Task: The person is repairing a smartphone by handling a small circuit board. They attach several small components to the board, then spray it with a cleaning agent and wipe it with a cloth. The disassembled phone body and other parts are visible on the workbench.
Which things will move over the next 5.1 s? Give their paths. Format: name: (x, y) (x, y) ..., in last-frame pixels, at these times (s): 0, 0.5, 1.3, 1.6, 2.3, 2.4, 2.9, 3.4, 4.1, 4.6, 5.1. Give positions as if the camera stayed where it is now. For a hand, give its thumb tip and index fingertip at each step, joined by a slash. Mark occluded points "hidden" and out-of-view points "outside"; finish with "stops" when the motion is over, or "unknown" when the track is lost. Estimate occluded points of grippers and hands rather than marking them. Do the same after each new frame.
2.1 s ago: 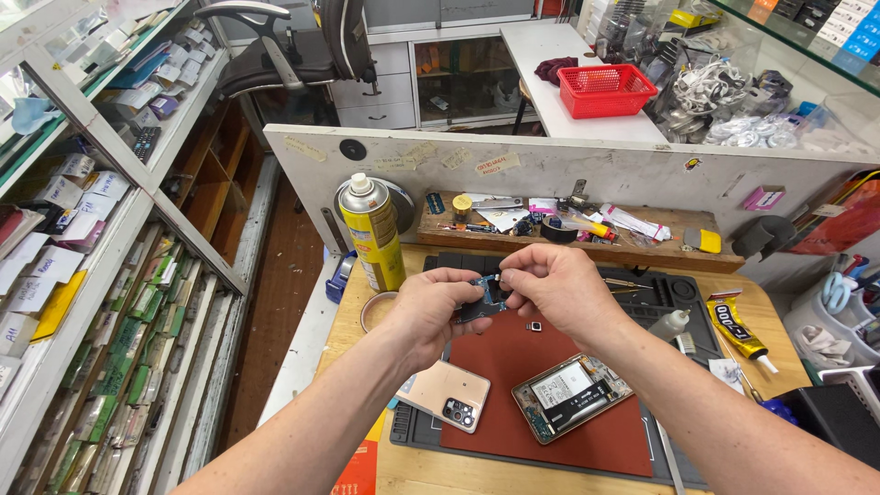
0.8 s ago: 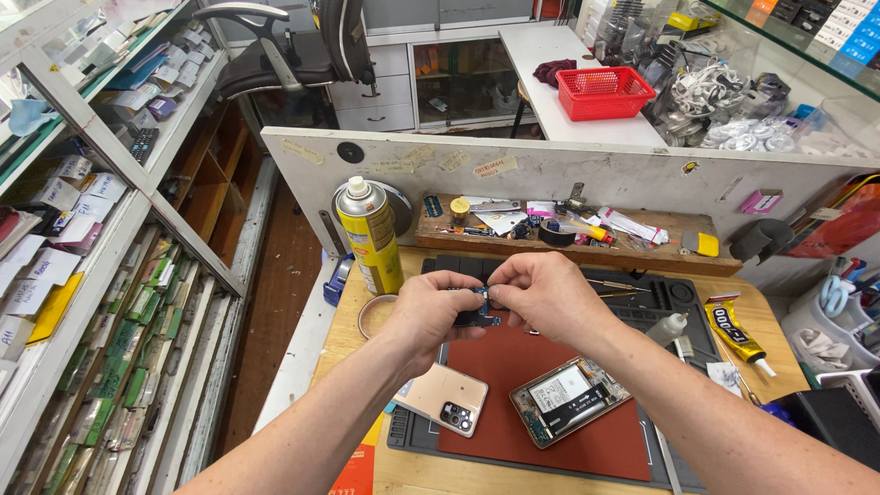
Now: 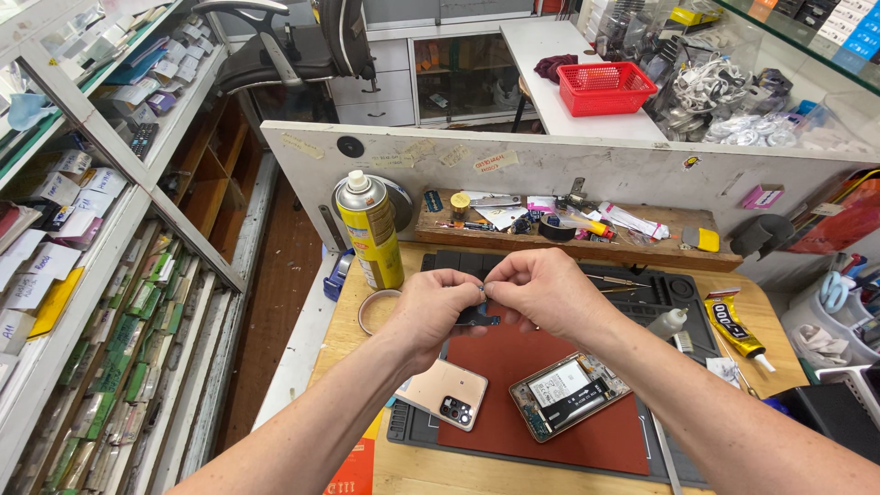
small blue circuit board: (476, 308) (481, 301) (480, 301) (481, 300) (479, 302) (479, 302) (481, 295) (483, 289) (481, 296) stops
tiny black camera module with flex connector: (483, 287) (485, 281) (484, 282) (486, 280) (485, 281) (485, 280) (487, 271) stops
left hand: (482, 292)/(481, 293) (484, 282)/(481, 281) (484, 286)/(482, 279) (484, 282)/(481, 280) (481, 279)/(482, 280) (481, 278)/(482, 281) (482, 274)/(483, 272) (484, 276)/(483, 266) (482, 280)/(482, 273) stops
right hand: (489, 289)/(488, 294) (490, 280)/(488, 284) (493, 286)/(491, 284) (491, 284)/(492, 285) (491, 284)/(486, 280) (490, 283)/(487, 279) (489, 276)/(488, 277) (500, 272)/(497, 264) (494, 281)/(497, 273) stops

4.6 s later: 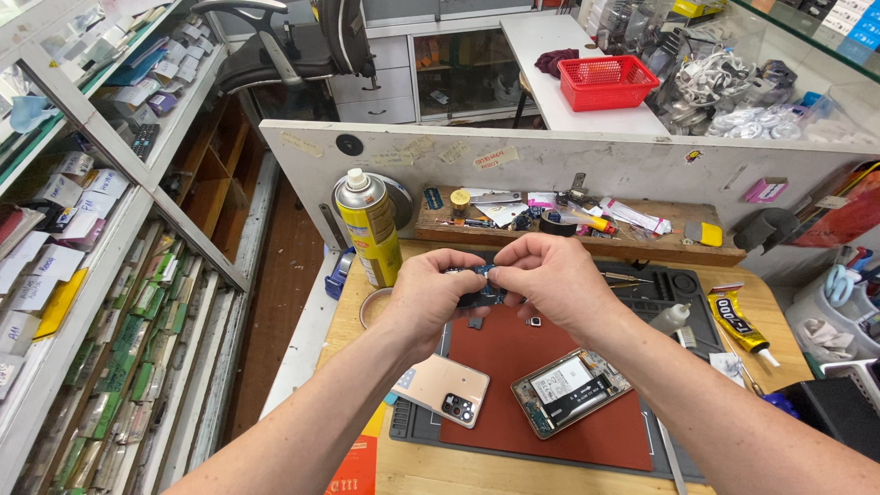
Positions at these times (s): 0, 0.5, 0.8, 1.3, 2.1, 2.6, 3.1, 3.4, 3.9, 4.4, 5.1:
small blue circuit board: (480, 290) (483, 292) (482, 294) (483, 293) (475, 287) (478, 291) (471, 308) (468, 306) (472, 301) (483, 293) (482, 288)
tiny black camera module with flex connector: (487, 271) (490, 269) (489, 270) (489, 268) (483, 264) (486, 267) (479, 285) (480, 284) (481, 280) (497, 276) (517, 267)
left hand: (483, 275)/(483, 267) (485, 273)/(485, 270) (485, 272)/(483, 272) (483, 273)/(487, 274) (473, 259)/(476, 260) (477, 265)/(479, 267) (474, 282)/(477, 282) (470, 284)/(476, 282) (474, 279)/(478, 275) (482, 284)/(490, 273) (471, 281)/(482, 269)
right hand: (494, 274)/(497, 269) (494, 274)/(497, 272) (493, 275)/(497, 273) (495, 279)/(493, 273) (487, 266)/(483, 255) (489, 273)/(486, 268) (484, 288)/(481, 275) (483, 287)/(480, 276) (485, 285)/(481, 275) (503, 282)/(502, 269) (532, 268)/(523, 274)

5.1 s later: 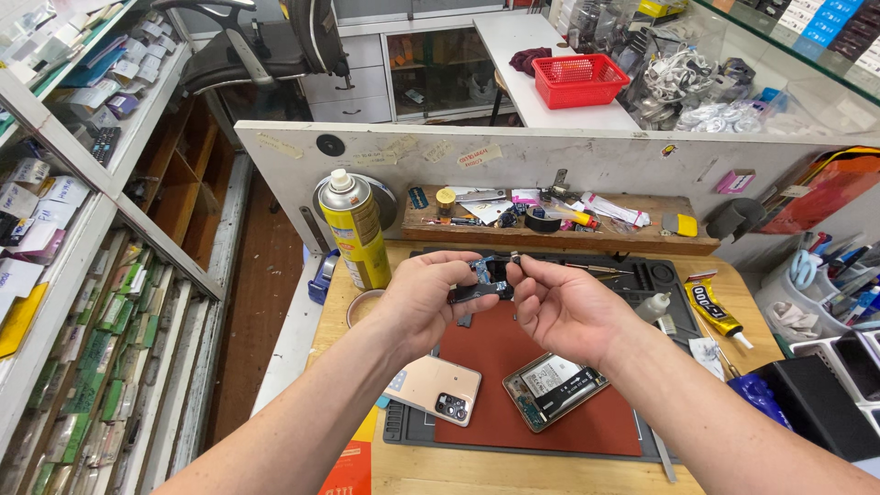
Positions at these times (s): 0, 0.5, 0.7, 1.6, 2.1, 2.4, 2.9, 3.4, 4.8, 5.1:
small blue circuit board: (481, 279) (484, 284) (481, 286) (480, 290) (482, 297) stops
tiny black camera module with flex connector: (514, 257) (503, 263) (495, 274) (493, 272) (490, 276) (490, 278) (492, 275) (487, 276) (494, 277) (495, 277)
left hand: (471, 272)/(479, 260) (470, 276)/(482, 262) (477, 281)/(482, 267) (481, 281)/(484, 268) (485, 280)/(484, 275) stops
right hand: (530, 257)/(520, 264) (515, 266)/(511, 257) (503, 275)/(505, 265) (497, 275)/(503, 262) (495, 280)/(503, 268) (497, 282)/(499, 270) (498, 281)/(498, 272) (491, 279)/(493, 274) (498, 279)/(502, 277) (499, 281)/(501, 278)

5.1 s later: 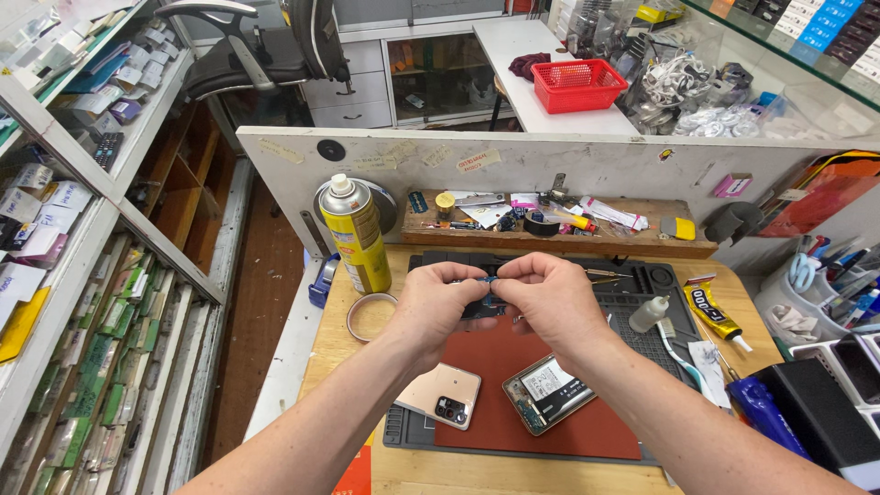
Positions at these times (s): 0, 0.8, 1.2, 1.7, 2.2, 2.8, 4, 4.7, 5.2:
small blue circuit board: (483, 301) (483, 300) (481, 297) (480, 294) (467, 300) (450, 302) (473, 292) stops
tiny black camera module with flex connector: (491, 279) (491, 282) (487, 277) (491, 274) (516, 300) hidden (515, 343) stops
square silver-backed camera module: hidden hidden hidden hidden (520, 319) hidden (513, 277) (510, 283) (500, 283)
left hand: (487, 283)/(486, 280) (490, 284)/(493, 282) (487, 282)/(490, 277) (481, 284)/(484, 274) (458, 291)/(462, 277) (441, 299)/(444, 285) (470, 292)/(471, 281) stops
right hand: (495, 282)/(497, 280) (494, 284)/(490, 285) (492, 281)/(487, 280) (498, 279)/(495, 267) (519, 308)/(518, 314) (514, 341)/(511, 339) (520, 273)/(512, 269) (521, 285)/(514, 272) (509, 289)/(506, 284)

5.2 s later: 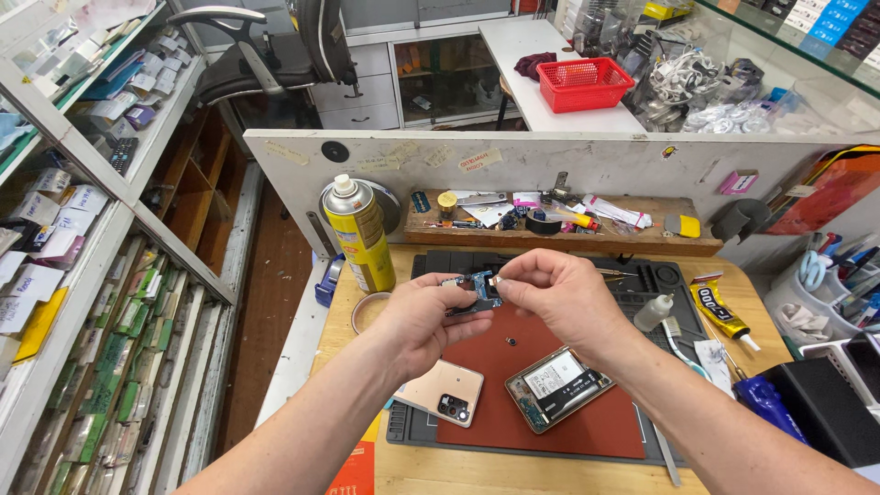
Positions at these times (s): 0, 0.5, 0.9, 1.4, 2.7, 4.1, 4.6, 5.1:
small blue circuit board: (474, 293) (469, 291) (469, 288) (471, 282) (476, 287) (475, 270) (455, 290) (452, 294)
tiny black camera module with flex connector: (512, 341) (512, 341) (512, 341) (512, 341) (512, 341) (512, 341) (512, 341) (509, 307)
square silver-backed camera module: (495, 281) (493, 288) (494, 288) (487, 284) hidden hidden (473, 288) (471, 291)
left hand: (468, 291)/(471, 282) (474, 290)/(471, 280) (481, 290)/(471, 279) (482, 284)/(471, 271) (482, 287)/(475, 269) (483, 267)/(472, 256) (458, 286)/(449, 274) (453, 290)/(451, 279)
right hand: (504, 287)/(501, 281) (495, 294)/(492, 283) (492, 294)/(492, 285) (494, 280)/(497, 273) (500, 279)/(501, 263) (491, 263)/(489, 250) (523, 336)/(523, 325) (505, 326)/(508, 324)

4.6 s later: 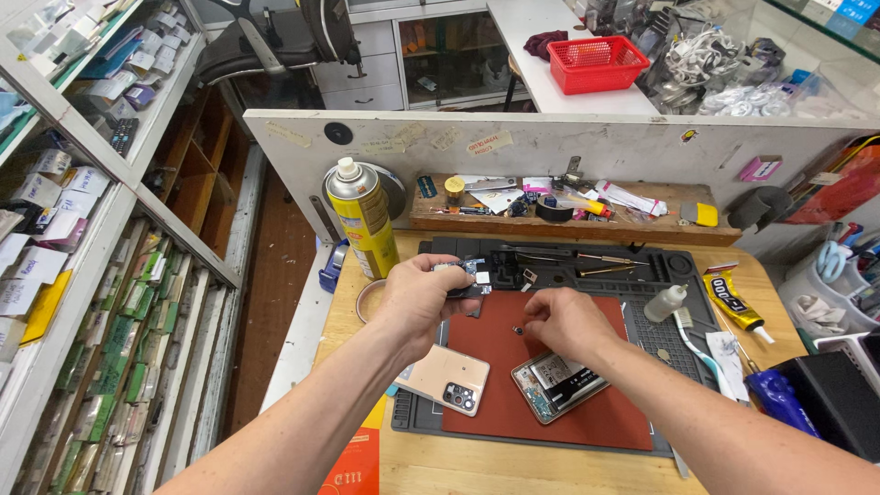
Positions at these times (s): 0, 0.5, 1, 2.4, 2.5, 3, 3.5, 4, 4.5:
small blue circuit board: (463, 279) (461, 283) (485, 283) (485, 296) (486, 297) (487, 301) (489, 302) (480, 272) (494, 258)
tiny black camera module with flex connector: (518, 330) (519, 295) (519, 259) (500, 280) (500, 281) (498, 283) (499, 284) (497, 264) (510, 255)
square silver-backed camera module: (483, 278) (480, 280) (505, 282) (505, 298) (506, 299) (507, 302) (508, 304) (503, 281) hidden
left hand: (467, 276)/(458, 263) (462, 280)/(460, 268) (483, 280)/(482, 266) (493, 290)/(496, 281) (494, 291)/(496, 283) (492, 289)/(496, 286) (502, 288)/(498, 289) (492, 272)/(490, 267) (482, 275)/(486, 259)
right hand: (532, 327)/(532, 315) (513, 316)/(517, 314) (530, 260)/(519, 263) (509, 282)/(505, 278) (506, 283)/(503, 278) (506, 286)/(504, 285) (510, 288)/(507, 286) (508, 271)/(501, 264) (517, 262)/(513, 219)

